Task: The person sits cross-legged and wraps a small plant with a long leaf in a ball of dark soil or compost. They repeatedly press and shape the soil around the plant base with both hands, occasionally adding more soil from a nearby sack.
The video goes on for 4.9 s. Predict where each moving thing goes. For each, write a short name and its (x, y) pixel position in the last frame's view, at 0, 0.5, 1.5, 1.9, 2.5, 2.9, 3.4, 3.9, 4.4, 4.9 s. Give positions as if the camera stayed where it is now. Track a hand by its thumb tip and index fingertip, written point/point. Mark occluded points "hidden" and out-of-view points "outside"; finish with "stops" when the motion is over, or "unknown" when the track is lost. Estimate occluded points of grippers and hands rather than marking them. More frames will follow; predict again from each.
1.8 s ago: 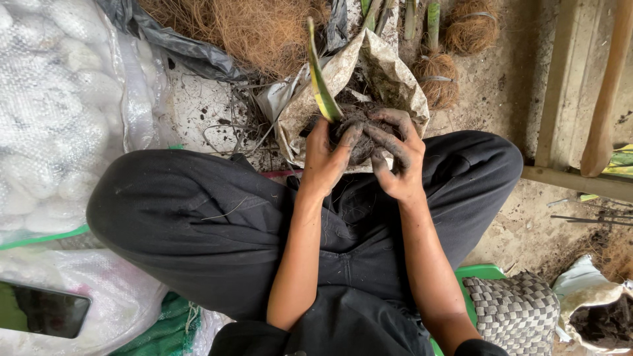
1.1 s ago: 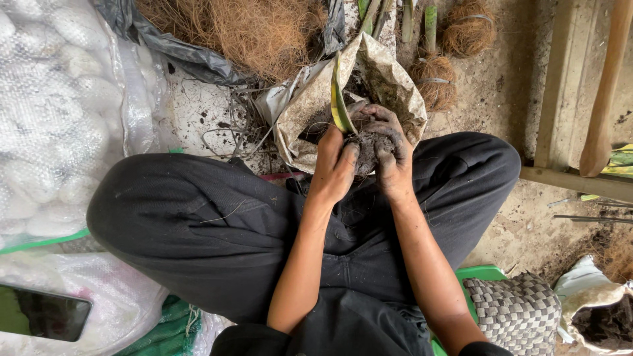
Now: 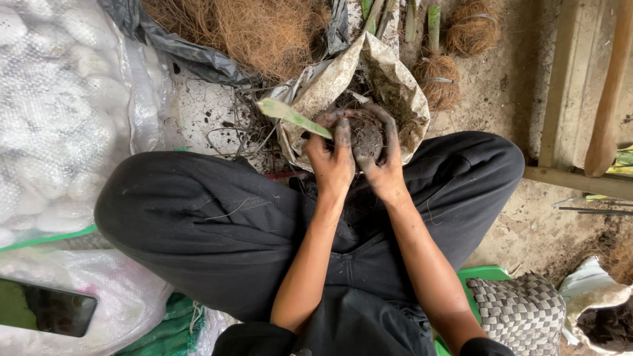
soil ball with long-leaf plant: (362, 137) (370, 132) (364, 134) (359, 137) (368, 139) (372, 150) (368, 154) (359, 145) (365, 138) (366, 140)
left hand: (345, 125)/(349, 122) (343, 130)/(359, 108) (373, 137)/(369, 104) (351, 147)/(339, 137) (366, 134)/(362, 118) (371, 137)/(374, 126) (377, 150)/(378, 130) (383, 144)/(353, 94) (367, 129)/(364, 105) (378, 142)/(367, 118)
right hand: (357, 154)/(371, 109) (363, 155)/(381, 109) (393, 148)/(373, 116) (401, 161)/(365, 101) (392, 133)/(392, 115) (399, 129)/(397, 112) (413, 133)/(376, 97) (361, 145)/(349, 123) (388, 120)/(378, 97) (396, 121)/(391, 110)

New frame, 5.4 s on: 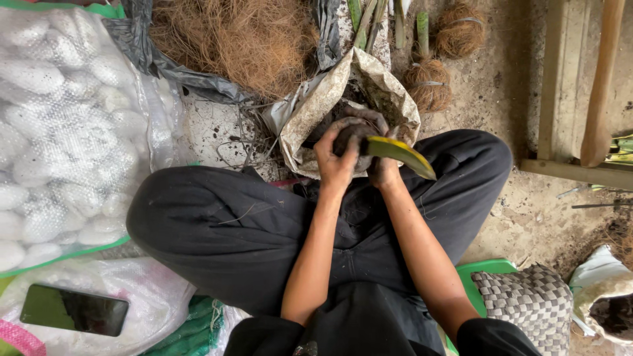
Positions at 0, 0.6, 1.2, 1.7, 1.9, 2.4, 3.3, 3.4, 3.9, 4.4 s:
soil ball with long-leaf plant: (358, 141) (373, 157) (374, 148) (370, 152) (365, 156) (368, 157) (371, 151) (368, 145) (369, 144) (368, 153)
left hand: (358, 132)/(358, 117) (361, 135)/(360, 119) (358, 140)/(359, 117) (356, 137)/(348, 108) (337, 135)/(323, 117) (359, 133)/(366, 124) (372, 143)/(360, 129) (376, 139)/(372, 125) (368, 128)/(338, 101) (369, 135)/(364, 124)
right hand: (383, 117)/(357, 108) (413, 143)/(372, 107) (415, 136)/(371, 112) (388, 147)/(362, 128) (378, 138)/(363, 134) (396, 140)/(372, 112) (395, 126)/(373, 120) (390, 124)/(371, 114) (393, 115)/(368, 107) (396, 131)/(366, 109)

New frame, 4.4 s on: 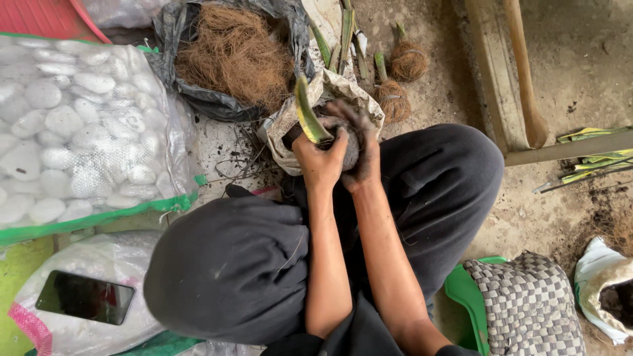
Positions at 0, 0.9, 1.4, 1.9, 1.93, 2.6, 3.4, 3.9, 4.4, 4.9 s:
soil ball with long-leaf plant: (344, 144) (327, 127) (341, 132) (346, 129) (345, 128) (343, 120) (355, 116) (335, 115) (338, 95) (340, 82)
left hand: (343, 130)/(338, 123) (329, 114)/(325, 107) (337, 113)/(337, 106) (338, 116)/(335, 104) (336, 115)/(333, 107) (348, 102)/(340, 92) (352, 92)/(353, 96) (333, 90)/(331, 84) (327, 79)/(327, 69) (336, 70)/(335, 61)
right hand: (362, 120)/(337, 108) (357, 120)/(335, 108) (364, 119)/(343, 103) (371, 120)/(352, 95) (370, 119)/(351, 94) (372, 117)/(358, 92) (383, 112)/(368, 88) (355, 106)/(344, 87) (358, 81)/(346, 78) (365, 65)/(341, 57)

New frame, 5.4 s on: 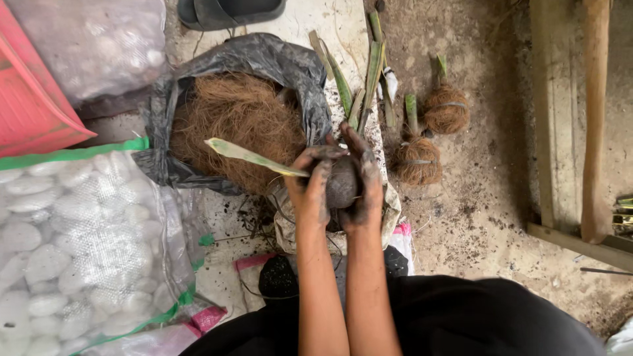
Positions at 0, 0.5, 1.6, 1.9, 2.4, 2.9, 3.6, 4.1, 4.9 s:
soil ball with long-leaf plant: (339, 181) (361, 189) (351, 193) (342, 196) (350, 204) (354, 214) (355, 232) (354, 230) (340, 232)
left hand: (330, 162)/(331, 156) (356, 167)/(359, 160) (351, 176)/(358, 175) (336, 179)/(335, 174) (346, 186)/(348, 178) (350, 192)/(341, 181) (346, 207)/(353, 204) (347, 207)/(348, 198) (330, 209)/(339, 204)
right hand: (372, 169)/(350, 135) (380, 187)/(379, 158) (376, 184)/(359, 153) (360, 196)/(359, 162) (366, 188)/(352, 162) (374, 203)/(359, 176) (374, 206)/(349, 189) (370, 214)/(355, 189) (358, 234)/(355, 196)

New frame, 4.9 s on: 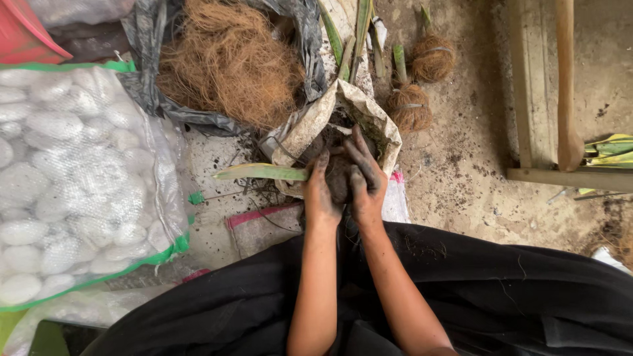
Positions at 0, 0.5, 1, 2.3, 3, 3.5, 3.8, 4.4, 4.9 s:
soil ball with long-leaf plant: (338, 178) (341, 177) (342, 178) (349, 183) (347, 177) (352, 187) (354, 181) (349, 179) (352, 186)
left hand: (325, 159)/(334, 155) (327, 159)/(328, 154) (328, 162)/(338, 155) (335, 167)/(335, 160) (330, 156)/(318, 141) (350, 169)/(347, 156) (346, 164)/(331, 147) (330, 154)/(308, 150) (344, 169)/(328, 149)
right hand: (360, 169)/(352, 139) (349, 169)/(351, 136) (356, 167)/(353, 135) (353, 172)/(346, 138) (354, 169)/(352, 152) (362, 169)/(358, 144) (361, 174)/(352, 162) (358, 172)/(352, 157) (359, 169)/(349, 155)

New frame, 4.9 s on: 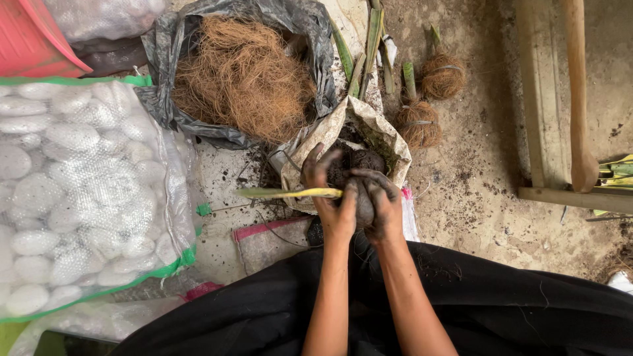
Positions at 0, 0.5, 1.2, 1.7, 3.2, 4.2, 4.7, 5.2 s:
left hand: (352, 184)/(337, 164) (355, 182)/(360, 173) (349, 178)/(355, 176) (353, 177)/(357, 173) (340, 177)/(348, 176) (344, 173)/(350, 170) (340, 180)/(342, 174) (344, 176)/(351, 173)
right hand: (368, 185)/(358, 170) (381, 181)/(365, 154) (388, 185)/(381, 151) (383, 185)/(369, 155) (382, 188)/(372, 155) (382, 181)/(369, 155) (372, 185)/(363, 154) (379, 185)/(378, 147)

